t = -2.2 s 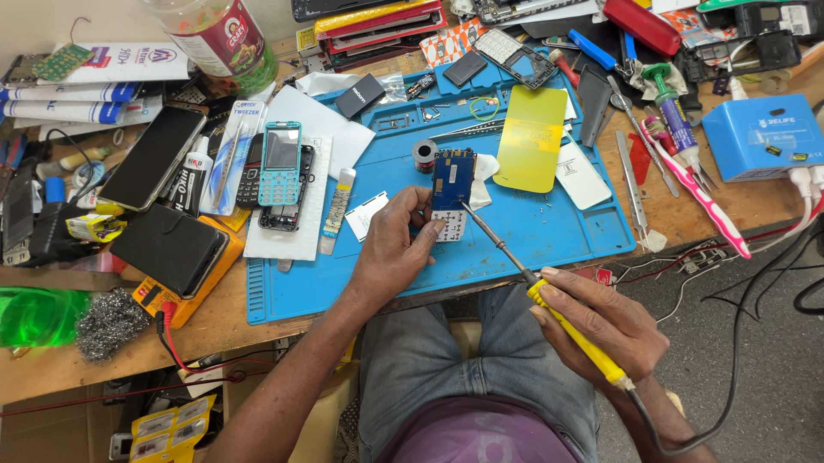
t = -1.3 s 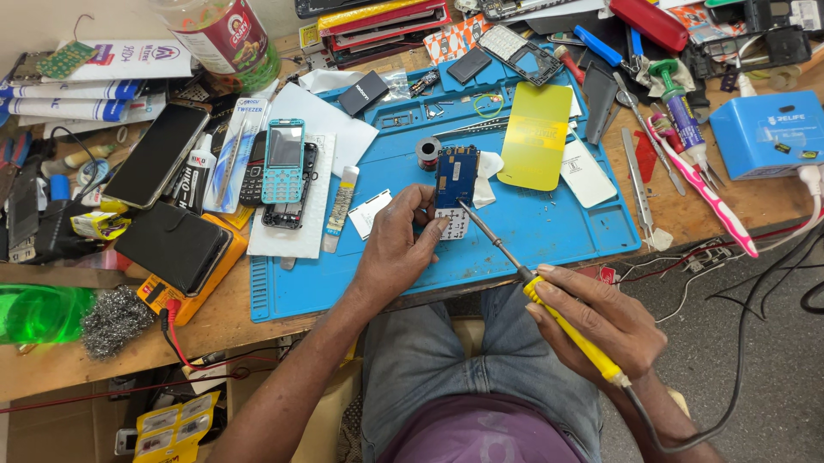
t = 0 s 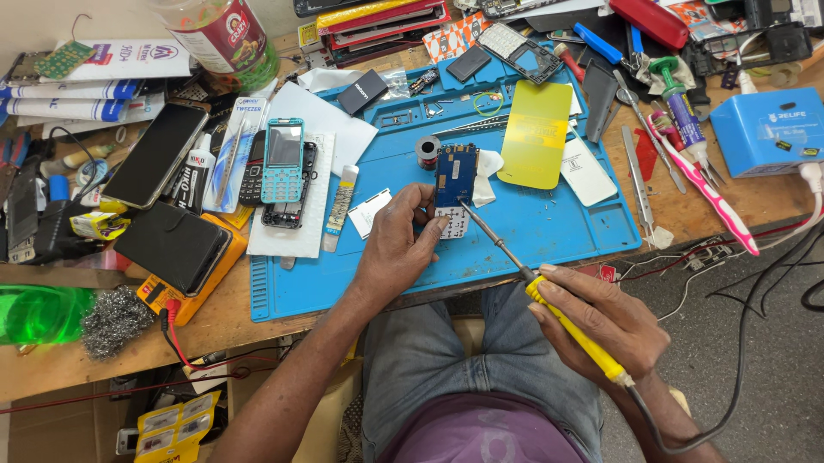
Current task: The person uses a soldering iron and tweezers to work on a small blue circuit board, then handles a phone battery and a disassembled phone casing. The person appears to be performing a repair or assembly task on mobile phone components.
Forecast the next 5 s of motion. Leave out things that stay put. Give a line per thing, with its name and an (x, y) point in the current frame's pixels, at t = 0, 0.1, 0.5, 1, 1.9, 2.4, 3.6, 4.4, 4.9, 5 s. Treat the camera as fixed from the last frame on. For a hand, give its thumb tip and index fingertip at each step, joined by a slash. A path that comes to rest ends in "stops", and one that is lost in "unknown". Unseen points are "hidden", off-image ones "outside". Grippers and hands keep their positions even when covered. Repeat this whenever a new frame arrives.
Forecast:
yellow-handled soldering iron: (545, 295) (547, 297) (549, 292) (552, 296) outside outside hidden hidden hidden hidden
blue circuit board with white keypad: (455, 190) (455, 189) (454, 189) (454, 191) (419, 183) (414, 214) (438, 237) stops
small white wiping cloth: (485, 176) (485, 176) (485, 176) (485, 176) (485, 176) (485, 176) (440, 234) (422, 231) (415, 258) (413, 284)
left hand: (448, 219)/(442, 203) (447, 219)/(443, 203) (447, 221)/(443, 203) (447, 220)/(442, 205) (443, 197)/(448, 171) (436, 182)/(444, 158) (420, 261)/(414, 214) (415, 258)/(410, 212) (417, 259)/(409, 214) (411, 259)/(402, 215)
right hand: (533, 304)/(543, 283) (534, 305)/(544, 284) (535, 303)/(547, 281) (539, 304)/(551, 283) outside outside (466, 232)/(445, 213) (464, 266)/(433, 232) (461, 267)/(433, 245) (467, 293)/(436, 274)

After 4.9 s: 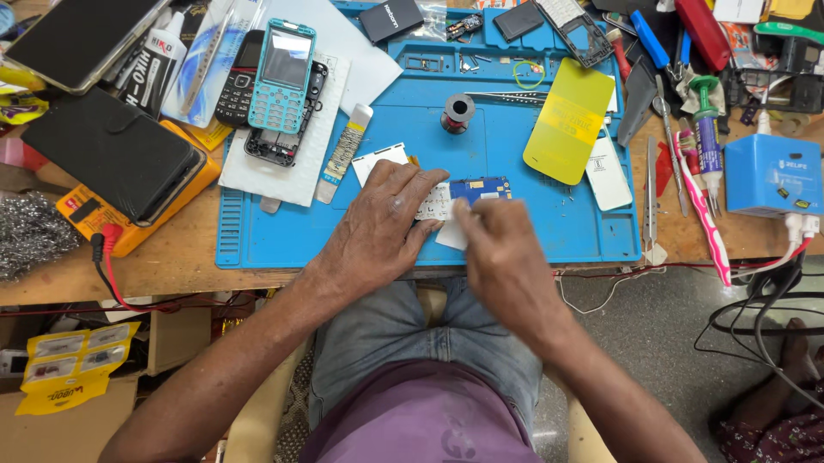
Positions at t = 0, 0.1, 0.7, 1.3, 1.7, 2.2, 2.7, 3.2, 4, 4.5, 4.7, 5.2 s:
blue circuit board with white keypad: (461, 197) (457, 200) (593, 193) (257, 51) (304, 82) stops
small white wiping cloth: (453, 231) (446, 261) (563, 242) (563, 242) (563, 242) (553, 228) (712, 153) (677, 155) stops
black keypad phone: (239, 80) (239, 80) (239, 80) (239, 80) (239, 80) (254, 71) (363, 58) (515, 165) (531, 184) (511, 177) (505, 171) (511, 186)
thin red rubber band: hidden hidden hidden hidden hidden hidden hidden (556, 171) (572, 205) (542, 220) (533, 220) (542, 239)
black phone back cover: hidden hidden hidden hidden hidden hidden hidden (520, 165) (538, 185) (517, 178) (507, 172) (515, 187)
left hand: (433, 227)/(439, 175) (429, 226)/(434, 175) (558, 232)/(581, 177) (267, 102)/(198, 40) (230, 70)/(189, 28) (265, 96)/(238, 55) (341, 78)/(362, 55) (480, 148)/(516, 128) (514, 176)/(542, 147) (502, 136)/(534, 137) (480, 124)/(524, 125) (506, 142)/(517, 137)
right hand: (478, 245)/(455, 215) (478, 273)/(451, 247) (662, 209)/(659, 173) (571, 204)/(590, 175) (578, 209)/(597, 181) (547, 237)/(554, 200) (709, 182)/(733, 158) (527, 167)/(536, 147) (523, 194)/(538, 189) (501, 213)/(515, 199) (496, 219)/(508, 204) (501, 213)/(513, 205)

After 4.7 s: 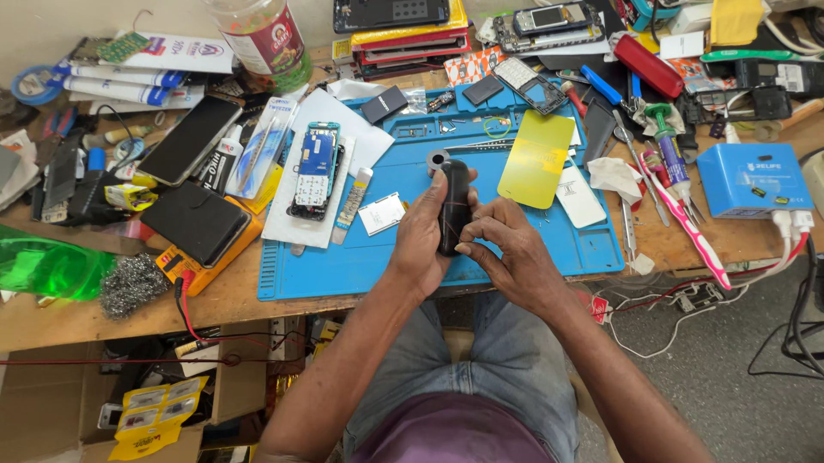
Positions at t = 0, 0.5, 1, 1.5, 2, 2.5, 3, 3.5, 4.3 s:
black keypad phone: (453, 208) (462, 219) (401, 158) (429, 188) (430, 203) (439, 214) stops
thin red rubber band: (452, 231) (460, 245) (469, 280) (532, 200) stops
black phone back cover: (455, 208) (465, 220) (449, 203) (434, 188) (434, 203) (448, 196) (536, 168) stops
black and silver phone battery: hidden hidden hidden hidden hidden (441, 216) (447, 224) (446, 223) (556, 161)
left hand: (432, 177)/(472, 175) (455, 188)/(470, 185) (364, 129)/(363, 129) (399, 151)/(426, 144) (402, 160)/(430, 163) (416, 168)/(440, 158) (407, 171)/(448, 148) (408, 176)/(449, 167) (408, 181)/(445, 158)
right hand: (459, 249)/(466, 235) (462, 243)/(471, 235) (477, 276)/(480, 266) (469, 235)/(463, 211) (455, 244)/(441, 219) (476, 228)/(459, 191) (496, 215)/(485, 178) (463, 258)/(433, 246) (498, 220)/(505, 186)

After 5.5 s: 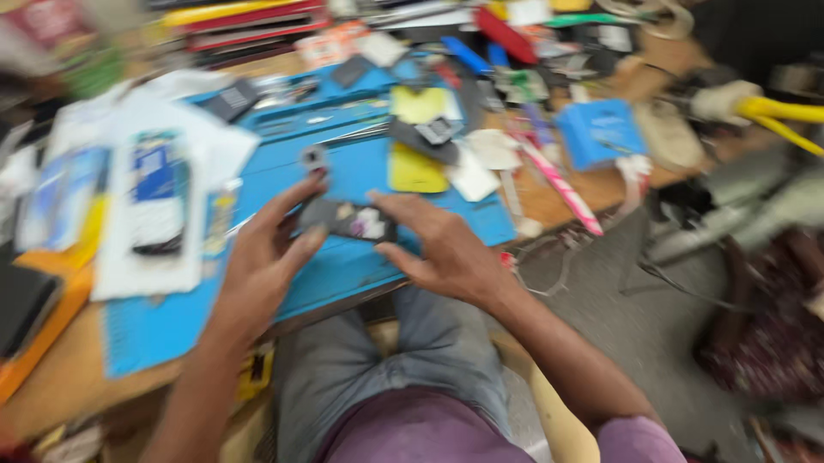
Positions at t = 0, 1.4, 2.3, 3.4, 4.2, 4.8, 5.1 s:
black keypad phone: (349, 220) (353, 238) (346, 248) (332, 250) stops
red precision screwdriver: hidden (528, 113) (320, 237) (305, 229) (311, 233) (316, 214) (315, 206)
left hand: (323, 226)/(321, 176) (329, 279)/(311, 226) (327, 276)/(320, 240) (317, 252)/(303, 189) (339, 260)/(315, 199) (309, 265)/(299, 252) (297, 272)/(286, 247)
right hand: (381, 253)/(374, 195) (498, 100)/(513, 67) (320, 252)/(305, 214) (311, 244)/(274, 210) (315, 248)/(272, 212) (322, 221)/(308, 162) (321, 209)/(297, 157)

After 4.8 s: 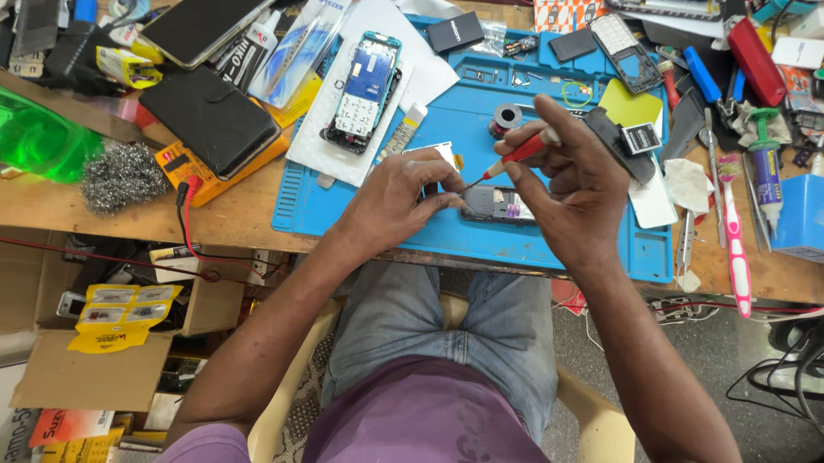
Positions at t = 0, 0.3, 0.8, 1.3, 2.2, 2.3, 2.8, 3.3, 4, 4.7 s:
black keypad phone: (503, 205) (503, 205) (500, 201) (499, 202) (508, 200) (508, 200) (508, 200) (508, 200) (536, 198) (550, 194)
red precision screwdriver: (510, 158) (515, 151) (500, 150) (484, 151) (484, 141) (495, 140) (488, 140) (510, 137) (632, 192) (689, 167)
left hand: (458, 203)/(456, 186) (444, 204)/(444, 176) (472, 219)/(461, 182) (469, 211)/(459, 175) (490, 170)/(505, 97) (497, 168)/(508, 93) (486, 174)/(495, 119) (463, 184)/(457, 173) (492, 224)/(514, 161) (500, 216)/(519, 163)
right hand: (506, 168)/(541, 102) (511, 156)/(537, 92) (493, 158)/(501, 98) (477, 169)/(471, 96) (476, 164)/(472, 99) (477, 167)/(474, 101) (485, 164)/(482, 89) (503, 152)/(541, 77) (614, 201)/(704, 160) (671, 187)/(748, 131)

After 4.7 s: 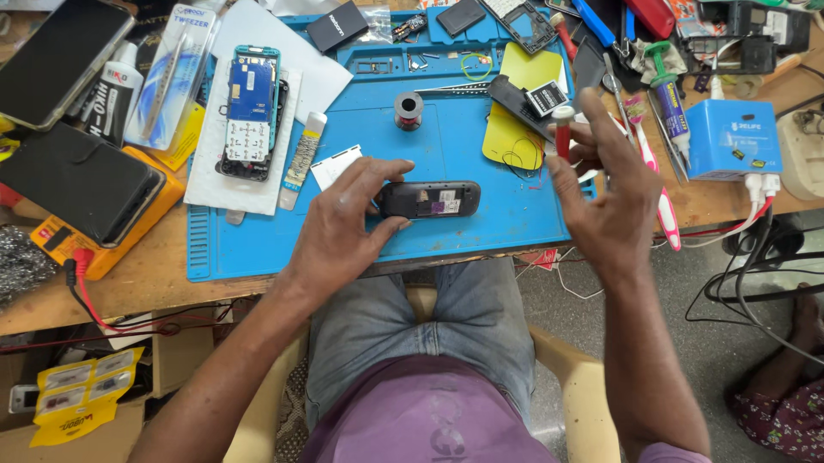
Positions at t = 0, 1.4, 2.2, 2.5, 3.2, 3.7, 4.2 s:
black keypad phone: (430, 199) (424, 157) (435, 163) (445, 166) (459, 178) (457, 180) (453, 181)
red precision screwdriver: (563, 139) (626, 140) stops
left hand: (405, 226)/(406, 172) (403, 89)/(432, 105) (412, 94)/(450, 110) (433, 102)/(469, 98) (449, 202)/(458, 105) (452, 204)/(462, 115) (446, 203)/(448, 120)
right hand: (554, 161)/(596, 96) (437, 209)/(434, 180) (441, 166)/(454, 118) (453, 153)/(463, 92) (479, 175)/(473, 140) (480, 189)/(473, 145) (481, 197)/(471, 172)

